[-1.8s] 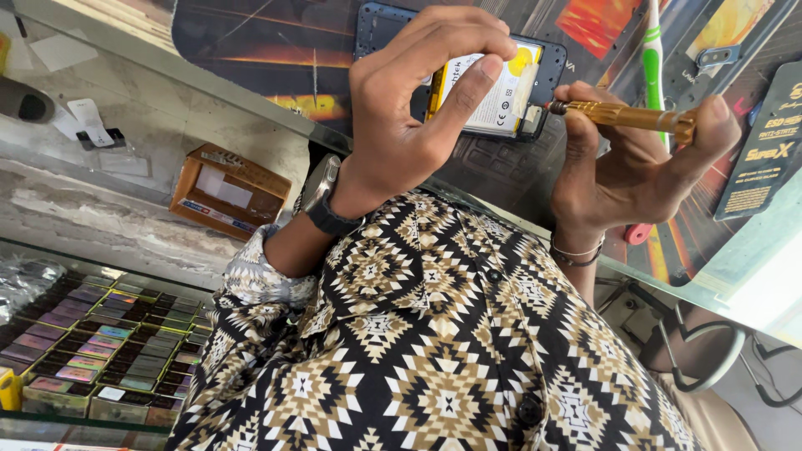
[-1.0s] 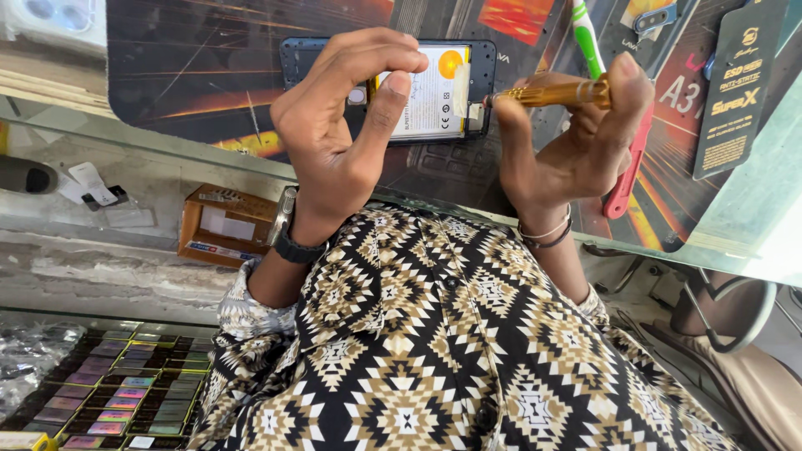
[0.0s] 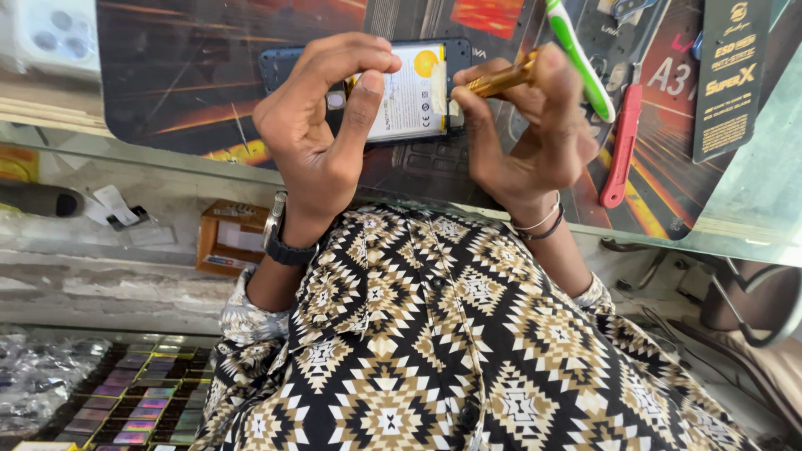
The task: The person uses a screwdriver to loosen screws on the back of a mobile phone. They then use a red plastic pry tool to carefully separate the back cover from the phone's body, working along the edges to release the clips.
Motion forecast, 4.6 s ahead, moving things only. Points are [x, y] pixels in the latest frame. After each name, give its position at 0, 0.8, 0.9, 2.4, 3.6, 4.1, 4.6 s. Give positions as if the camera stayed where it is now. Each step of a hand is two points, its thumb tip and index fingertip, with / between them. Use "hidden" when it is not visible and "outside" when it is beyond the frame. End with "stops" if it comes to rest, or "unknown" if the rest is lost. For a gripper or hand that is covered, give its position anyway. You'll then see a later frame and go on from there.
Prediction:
gold precision screwdriver: [499, 80] [458, 88] [461, 81] [530, 70] [556, 62] [575, 55] [571, 60]
opened smartphone with exposed battery: [368, 91] [360, 91] [360, 88] [388, 83] [399, 78] [408, 75] [407, 77]
left hand: [376, 74]/[383, 66] [356, 71]/[363, 56] [350, 64]/[357, 50] [358, 64]/[359, 50] [344, 54]/[352, 42] [336, 52]/[344, 36] [336, 54]/[345, 44]
right hand: [464, 89]/[561, 47] [434, 95]/[494, 68] [434, 83]/[507, 50] [490, 74]/[596, 19] [520, 67]/[645, 28] [535, 62]/[677, 18] [538, 70]/[659, 16]

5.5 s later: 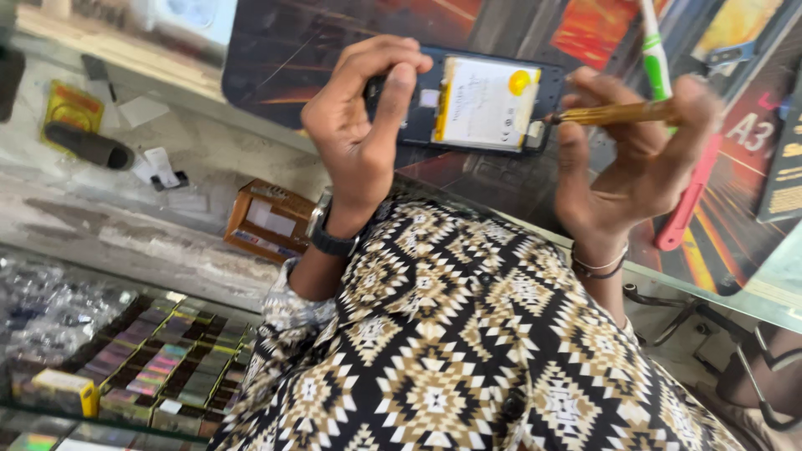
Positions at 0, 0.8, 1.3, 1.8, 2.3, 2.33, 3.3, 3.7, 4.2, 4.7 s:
gold precision screwdriver: [617, 114] [516, 128] [491, 113] [486, 125] [481, 125] [482, 127] outside outside [688, 104] [596, 60]
opened smartphone with exposed battery: [464, 100] [419, 111] [390, 99] [390, 108] [396, 104] [396, 103] [400, 109] [398, 108] [456, 108] [490, 99]
left hand: [403, 71]/[413, 60] [347, 78]/[355, 68] [321, 70]/[328, 62] [317, 83]/[322, 73] [322, 78]/[328, 67] [323, 78]/[329, 65] [320, 74]/[328, 67] [317, 75]/[326, 65] [368, 81]/[388, 74] [433, 89]/[453, 72]
right hand: [567, 118]/[701, 87] [496, 123]/[560, 101] [461, 111]/[527, 78] [470, 127]/[515, 97] [467, 129]/[506, 109] [469, 127]/[512, 107] [793, 124]/outside [790, 125]/outside [713, 95]/[762, 80] [591, 48]/outside

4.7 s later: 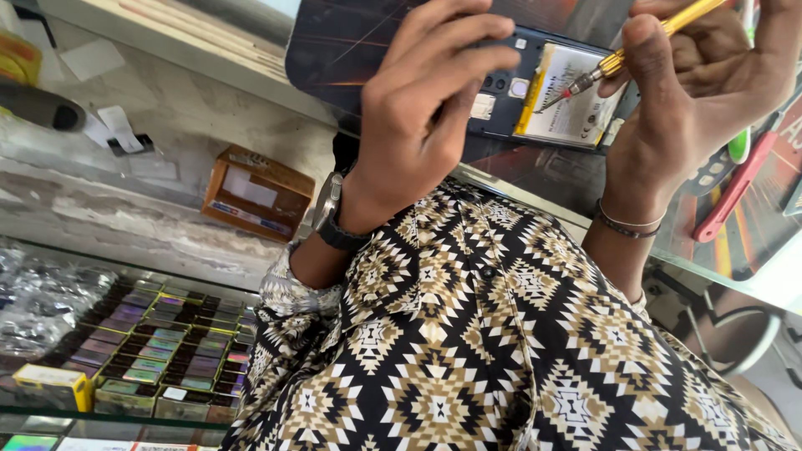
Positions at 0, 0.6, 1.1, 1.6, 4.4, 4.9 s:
gold precision screwdriver: [642, 44] [636, 39] [633, 36] [633, 38] [552, 96] [539, 111]
opened smartphone with exposed battery: [541, 88] [544, 84] [539, 82] [538, 81] [508, 88] [508, 88]
left hand: [473, 71]/[502, 54] [475, 71]/[512, 42] [488, 66]/[503, 38] [489, 65]/[501, 39] unknown
right hand: [643, 31]/outside [647, 18]/outside [648, 19]/outside [647, 27]/outside [527, 102]/[629, 66] [510, 108]/[599, 91]

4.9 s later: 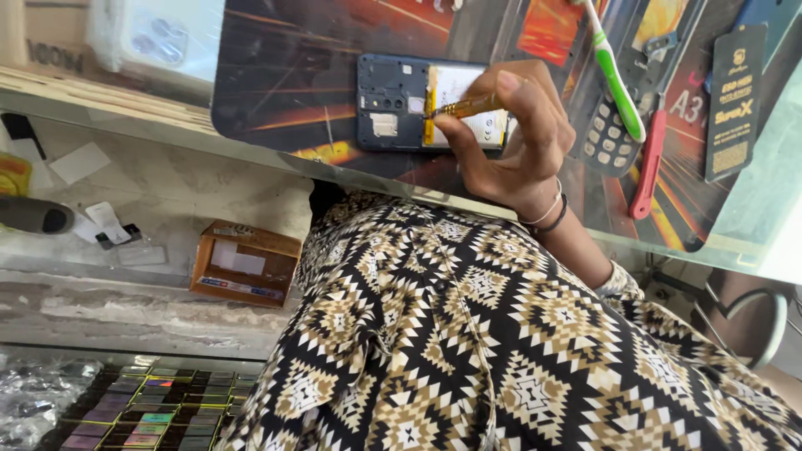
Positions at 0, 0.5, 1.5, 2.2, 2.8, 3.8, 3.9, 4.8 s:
gold precision screwdriver: [466, 108] [470, 111] [482, 104] [492, 97] [492, 98] [481, 94] [478, 88] [468, 83]
opened smartphone with exposed battery: [436, 105] [436, 105] [436, 105] [436, 105] [436, 105] [436, 105] [450, 93] [446, 102]
right hand: [445, 114]/[507, 74] [448, 111]/[504, 75] [463, 109]/[520, 67] [473, 106]/[540, 53] [468, 113]/[536, 64] [471, 115]/[529, 65] [462, 109]/[526, 56] [446, 112]/[508, 41]

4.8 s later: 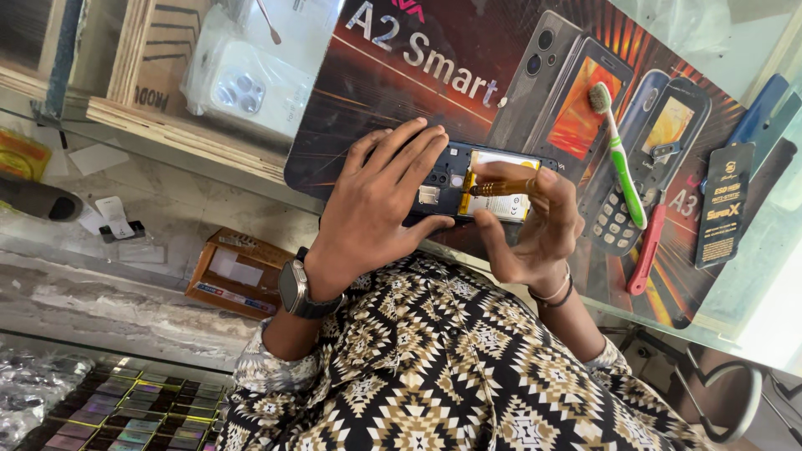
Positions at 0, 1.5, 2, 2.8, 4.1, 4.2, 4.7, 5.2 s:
gold precision screwdriver: [504, 188] [517, 209] [501, 205] [503, 223] [684, 180] [695, 180] [583, 168] [529, 160]
left hand: [447, 225]/[442, 134] [448, 227]/[444, 145] [445, 228]/[440, 149] [447, 230]/[440, 152] [449, 228]/[443, 146] stops
right hand: [479, 202]/[543, 171] [488, 210]/[564, 200] [479, 208]/[541, 195] [482, 221]/[554, 217] [646, 166]/[766, 202] [653, 165]/[776, 201] [557, 170]/[669, 152] [504, 167]/[599, 127]

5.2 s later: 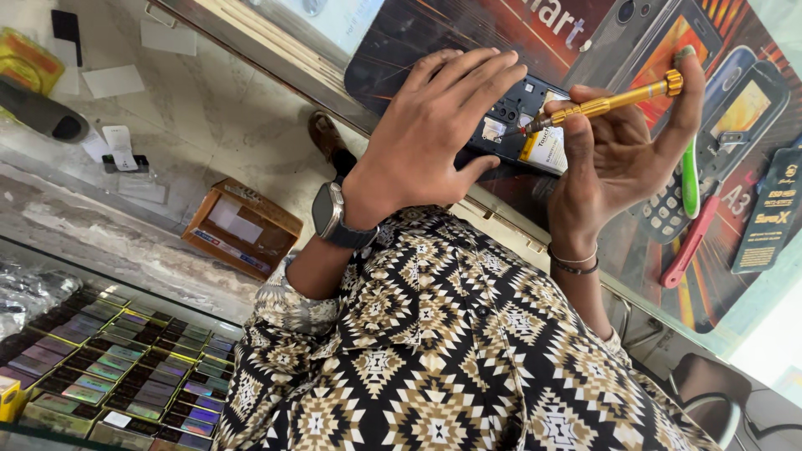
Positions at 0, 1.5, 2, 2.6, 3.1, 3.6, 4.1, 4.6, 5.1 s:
gold precision screwdriver: [604, 105] [597, 117] [598, 118] [590, 155] [593, 150] [579, 147] [556, 157] [557, 165] [562, 175]
left hand: [490, 158]/[520, 68] [479, 157]/[523, 76] [481, 158]/[522, 72] [486, 163]/[525, 77] [488, 161]/[526, 76] [488, 160]/[522, 76] [493, 163]/[523, 80] [498, 167]/[529, 81] [494, 166]/[527, 85]
right hand: [577, 108]/[692, 75] [569, 120]/[676, 86] [568, 122]/[672, 92] [554, 153]/[670, 140] [558, 150]/[677, 135] [548, 152]/[654, 127] [523, 161]/[607, 136] [519, 160]/[597, 133] [518, 161]/[619, 160]

